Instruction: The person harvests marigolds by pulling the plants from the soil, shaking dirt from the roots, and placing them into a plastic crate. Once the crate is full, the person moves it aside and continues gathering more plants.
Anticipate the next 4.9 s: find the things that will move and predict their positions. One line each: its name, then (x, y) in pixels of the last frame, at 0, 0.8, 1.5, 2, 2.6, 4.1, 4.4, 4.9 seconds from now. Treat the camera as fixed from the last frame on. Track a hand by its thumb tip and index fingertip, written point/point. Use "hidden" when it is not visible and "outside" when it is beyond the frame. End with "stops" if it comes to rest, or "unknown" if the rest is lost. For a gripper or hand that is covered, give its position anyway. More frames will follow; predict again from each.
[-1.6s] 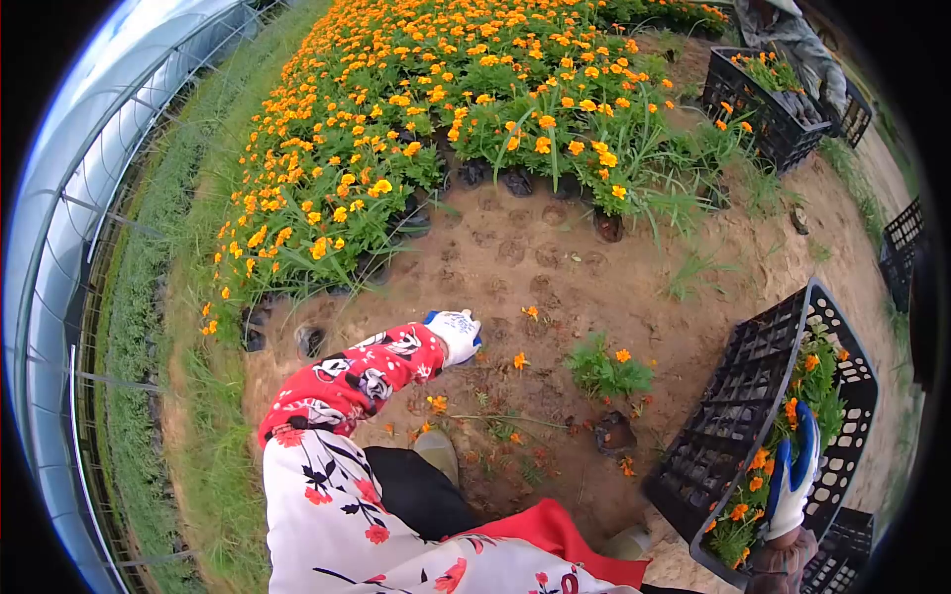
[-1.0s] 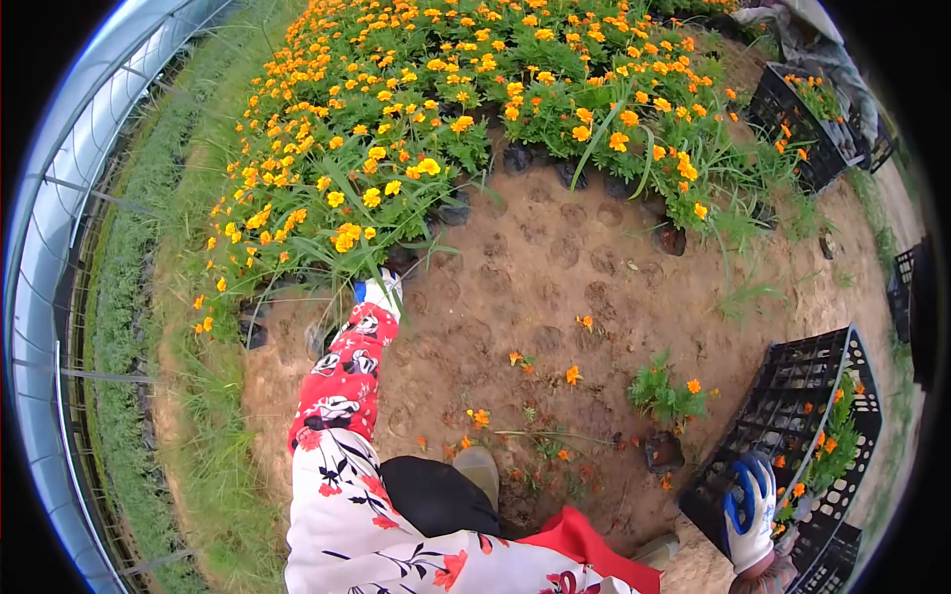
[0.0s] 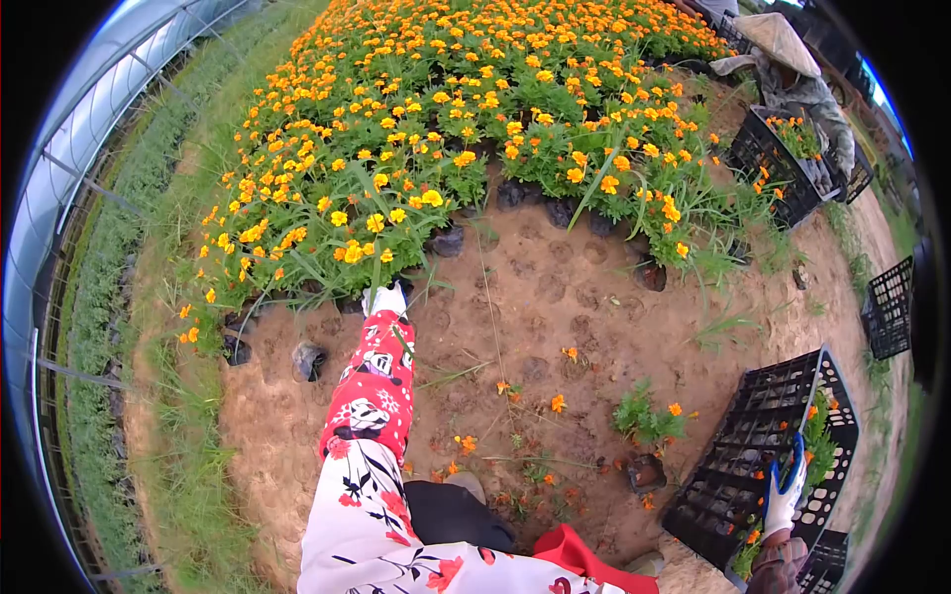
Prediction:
yellow marigold bunch in black bags: (364, 264) (408, 251) (536, 294) (888, 444) (858, 472) hidden hidden hidden
left hand: (398, 278)/(386, 280) (413, 266)/(409, 251) (481, 293)/(489, 287) (851, 409)/(848, 405) (841, 418)/(843, 403) (412, 319)/(399, 318) (379, 264)/(372, 259) (387, 251)/(371, 246)
right hand: (779, 467)/(798, 439) (772, 468)/(794, 436) (772, 467)/(797, 442) (851, 460)/(862, 453) (777, 468)/(791, 450) (790, 463)/(801, 438) (773, 461)/(784, 432) (770, 465)/(774, 446)

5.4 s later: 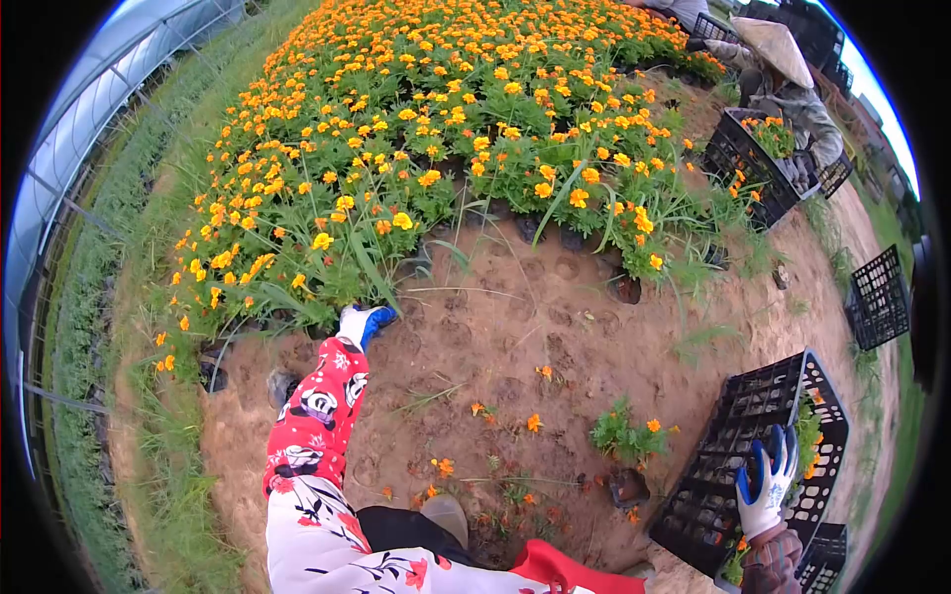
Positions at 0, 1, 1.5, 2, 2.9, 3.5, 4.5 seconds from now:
sparse yellow marigold in black bag: (342, 290) (581, 391) (565, 414) (564, 427) (530, 430) (521, 426) (583, 443)
long thin grass weed: hidden (573, 342) (550, 367) (519, 382) (480, 357) (476, 356) (416, 344)
left hand: (392, 303)/(386, 300) (525, 433)/(561, 409) (532, 443)/(564, 442) (528, 464)/(563, 443) (506, 426)/(518, 412) (503, 417)/(520, 405) (419, 396)/(422, 378)
right hand: (749, 473)/(757, 447) (558, 437)/(551, 422) (562, 456)/(551, 446) (572, 464)/(559, 457) (531, 461)/(521, 446) (518, 451)/(513, 444) (568, 477)/(562, 468)

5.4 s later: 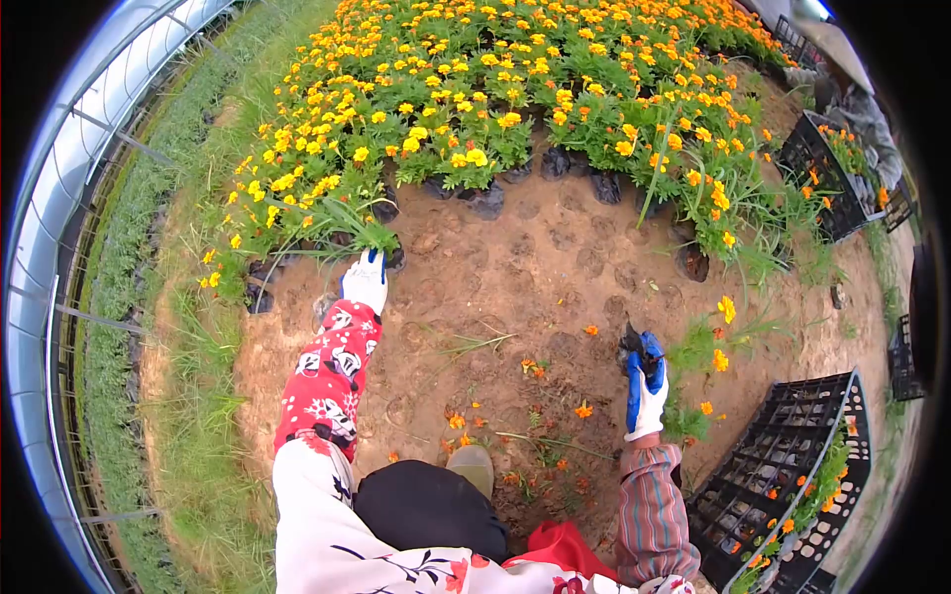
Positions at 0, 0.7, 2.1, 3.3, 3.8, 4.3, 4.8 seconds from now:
sparse yellow marigold in black bag: (666, 349) (609, 357) stops
leafy orange marigold in black bag: (374, 241) (434, 337) (578, 416) (562, 427) (584, 425) (566, 416) (555, 396)
small grass tuft: hidden (469, 354) (550, 360) (520, 360) (529, 366) (554, 356) (554, 356)
left hand: (378, 270)/(376, 254) (407, 306)/(392, 311) (523, 414)/(518, 398) (488, 388)/(486, 382) (499, 388)/(493, 375) (511, 414)/(532, 397) (493, 374)/(501, 365)
right hand: (633, 364)/(644, 344) (566, 437)/(574, 413) (550, 452)/(543, 436) (536, 449)/(529, 430) (554, 448)/(545, 432) (530, 442)/(521, 429) (523, 424)/(524, 423)

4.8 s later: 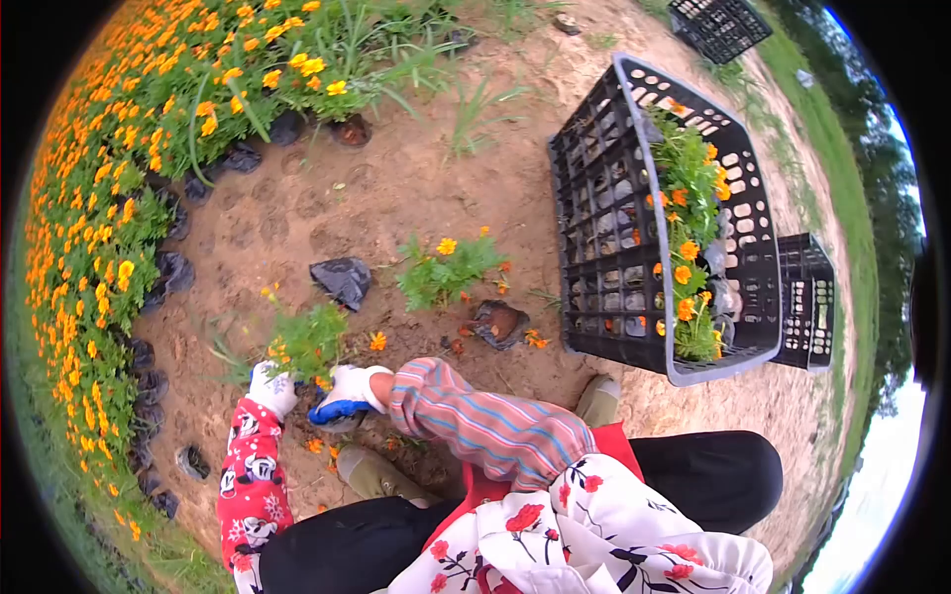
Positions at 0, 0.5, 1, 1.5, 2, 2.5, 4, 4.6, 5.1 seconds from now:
sparse yellow marigold in black bag: (336, 291) (336, 291) (323, 265) outside (698, 194) (701, 191) hidden hidden hidden
leafy orange marigold in black bag: (318, 371) (379, 328) (354, 275) (528, 21) (666, 213) (705, 215) hidden hidden hidden
yellow marigold in black bag: hidden hidden hidden hidden hidden hidden (199, 190) (256, 153) (255, 189)
orange marigold in black bag: hidden hidden hidden hidden hidden hidden (265, 127) (285, 133) (286, 177)
large long-bladed grass clump: hidden hidden hidden hidden hidden hidden (258, 105) (266, 124) (335, 172)
left hand: (295, 388)/(294, 374) (290, 371)/(263, 303) (357, 289)/(361, 279) outside/(522, 4) (682, 211)/(675, 192) (680, 209)/(675, 186) (232, 160)/(249, 165) (282, 145)/(279, 141) (286, 212)/(294, 205)
right hand: (316, 420)/(330, 410) (391, 333)/(400, 325) (375, 286)/(384, 286) (472, 33)/(427, 81) (632, 199)/(622, 187) (672, 220)/(651, 211) (637, 184)/(631, 173) (629, 174)/(624, 166) (556, 135)/(553, 88)

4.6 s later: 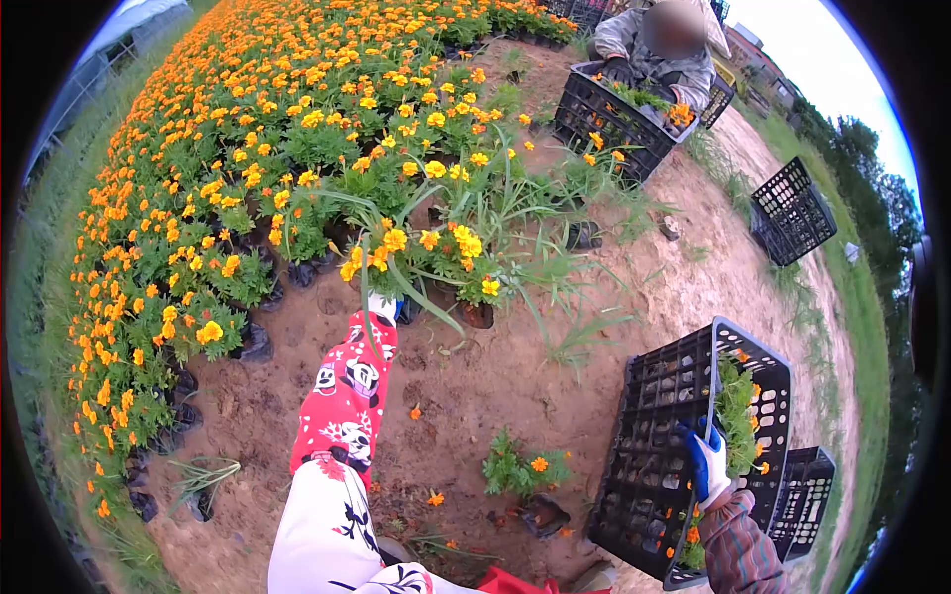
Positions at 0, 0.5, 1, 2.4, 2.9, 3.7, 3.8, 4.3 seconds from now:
yellow marigold in black bag: (371, 270) (374, 329) (397, 397) (365, 393) (365, 393) (375, 404) (385, 417) (433, 412)
orange marigold in black bag: (404, 264) (405, 330) (431, 403) (457, 574) (455, 575) (480, 448) (506, 471) (792, 469)
large long-bladed grass clump: (389, 245) (450, 344) (517, 380) (514, 483) (528, 489) (519, 380) stops
left hand: (399, 276)/(395, 266) (396, 364)/(402, 356) (414, 404)/(422, 392) (434, 552)/(452, 532) (433, 543)/(446, 528) (367, 414)/(371, 404) (366, 411)/(368, 394) (444, 419)/(452, 399)
right hand: (688, 431)/(687, 422) (658, 425)/(672, 389) (447, 409)/(445, 403) (483, 517)/(483, 541) (502, 527)/(505, 556) (505, 467)/(487, 457) (497, 494)/(479, 480) (800, 455)/(788, 441)

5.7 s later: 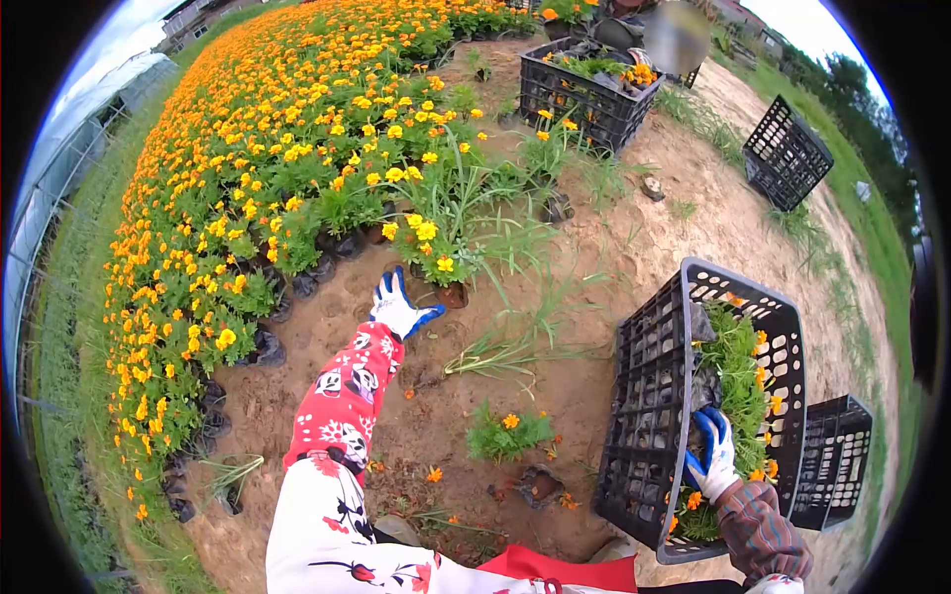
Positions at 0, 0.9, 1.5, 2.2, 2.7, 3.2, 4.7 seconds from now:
yellow and orange marigold bunch in black bags: (431, 255) (422, 301) (487, 372) (563, 439) (502, 408) (517, 405) (772, 436)
left hand: (440, 311)/(398, 273) (439, 314)/(445, 307) (472, 367)/(476, 348) (530, 420)/(546, 384) (470, 405)/(478, 380) (481, 405)/(491, 374) (730, 443)/(742, 425)
right hand: (684, 454)/(701, 415) (689, 448)/(707, 407) (654, 446)/(664, 417) (593, 447)/(602, 404) (602, 406)/(614, 371) (606, 414)/(608, 397) (819, 378)/(818, 360)

